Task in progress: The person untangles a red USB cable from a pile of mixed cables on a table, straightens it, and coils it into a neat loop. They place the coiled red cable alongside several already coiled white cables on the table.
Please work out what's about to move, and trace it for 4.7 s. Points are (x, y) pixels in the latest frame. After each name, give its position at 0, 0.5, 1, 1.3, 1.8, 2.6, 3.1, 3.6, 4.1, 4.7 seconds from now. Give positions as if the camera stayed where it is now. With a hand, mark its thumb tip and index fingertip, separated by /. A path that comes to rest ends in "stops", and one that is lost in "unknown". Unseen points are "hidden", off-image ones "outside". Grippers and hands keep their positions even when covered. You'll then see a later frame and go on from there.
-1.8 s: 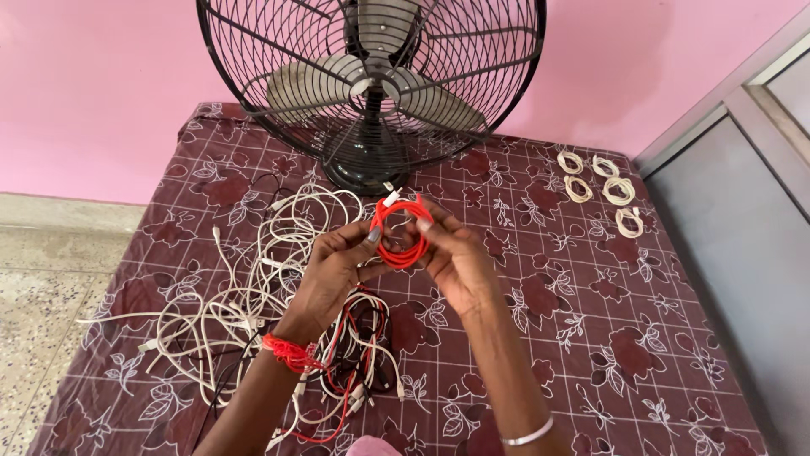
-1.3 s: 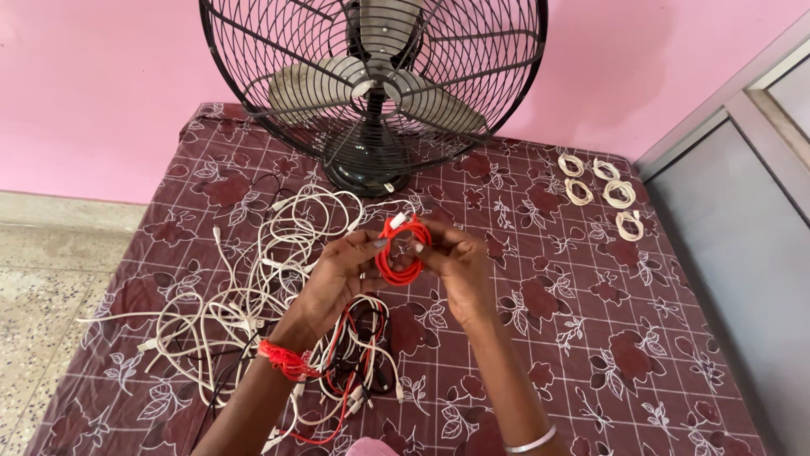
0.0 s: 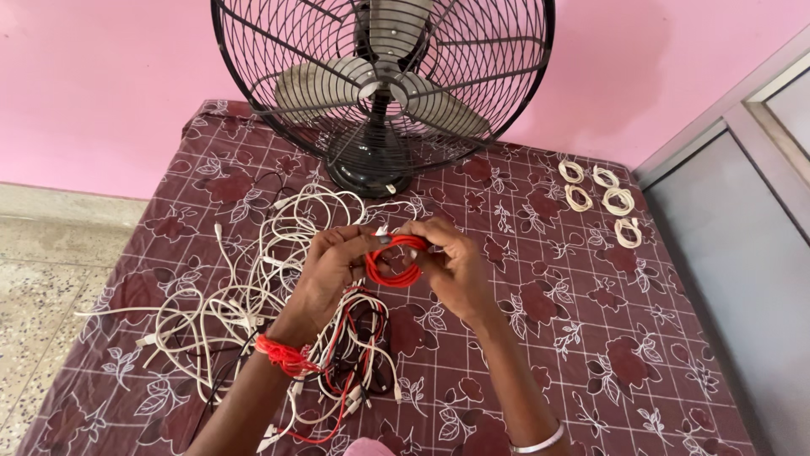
coiled red USB cable: (396, 260) (395, 257) (388, 254) (385, 264) (391, 273) (390, 242) (382, 241) (356, 231) (331, 247) (451, 241)
left hand: (376, 243)/(384, 244) (363, 232)/(380, 236) (375, 234)/(379, 243) (377, 236)/(378, 250) (384, 244)/(381, 259) (369, 235)/(379, 225) (344, 243)/(362, 219) (317, 230)/(337, 203) (292, 213)/(314, 190) (412, 251)/(420, 219)
right hand: (413, 254)/(400, 233) (414, 248)/(397, 230) (401, 247)/(390, 225) (401, 247)/(393, 234) (403, 258)/(390, 244) (414, 241)/(409, 226) (436, 227)/(411, 235) (422, 206)/(389, 210) (399, 230)/(374, 237) (485, 232)/(463, 232)

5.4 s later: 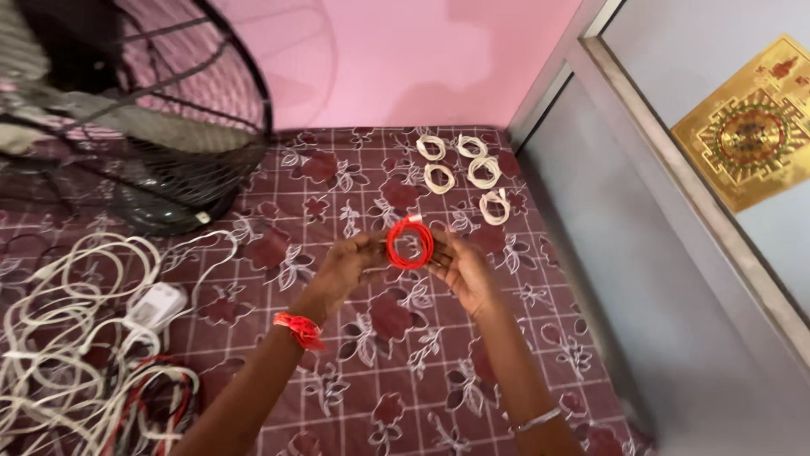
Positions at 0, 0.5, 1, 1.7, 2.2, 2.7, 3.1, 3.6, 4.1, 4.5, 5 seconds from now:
coiled red USB cable: (409, 243) (448, 222) stops
white USB cable: hidden hidden hidden hidden hidden hidden hidden (138, 346) (42, 343) (18, 344) (82, 322)
tangled bunch of mixed cables: (70, 342) (70, 342) (70, 342) (70, 342) (70, 342) (70, 342) (70, 342) (70, 342) (99, 390) (96, 386) (80, 396)
left hand: (378, 256)/(389, 238) (416, 234)/(424, 231) (415, 244)/(416, 242) (424, 268)/(402, 229) (378, 207)/(370, 204) (196, 202)/(242, 188) outside outside outside outside outside
right hand: (448, 230)/(431, 233) (473, 218)/(457, 219) (459, 233)/(457, 224) (439, 253)/(456, 225) (464, 211)/(454, 208) (360, 190)/(344, 164) (142, 283)/(156, 256) (124, 370)/(116, 349) (11, 355)/(20, 354) outside (15, 323)/(22, 300)

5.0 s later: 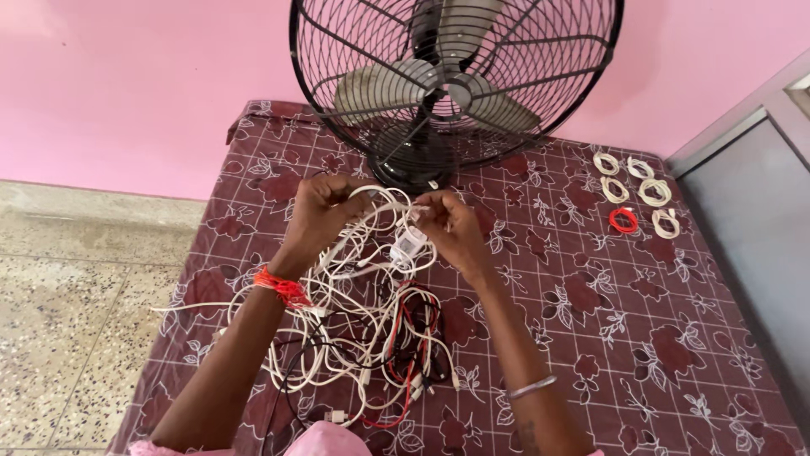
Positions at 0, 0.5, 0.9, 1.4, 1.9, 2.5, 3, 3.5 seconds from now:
white USB cable: (424, 234) (430, 264) (468, 241) (448, 237) (429, 222) (439, 236) (439, 236) (418, 234)
left hand: (366, 200)/(373, 194) (415, 220)/(418, 218) (385, 214)/(393, 220) (380, 196)/(397, 214) (404, 194)/(411, 200) (400, 200)/(406, 209) (398, 202)/(403, 209) (391, 174)/(397, 192)
right hand: (417, 220)/(417, 206) (426, 250)/(420, 240) (482, 214)/(475, 207) (447, 228)/(451, 226) (426, 209)/(415, 191) (529, 330)/(510, 298) (543, 329)/(517, 266) (425, 236)/(416, 226)

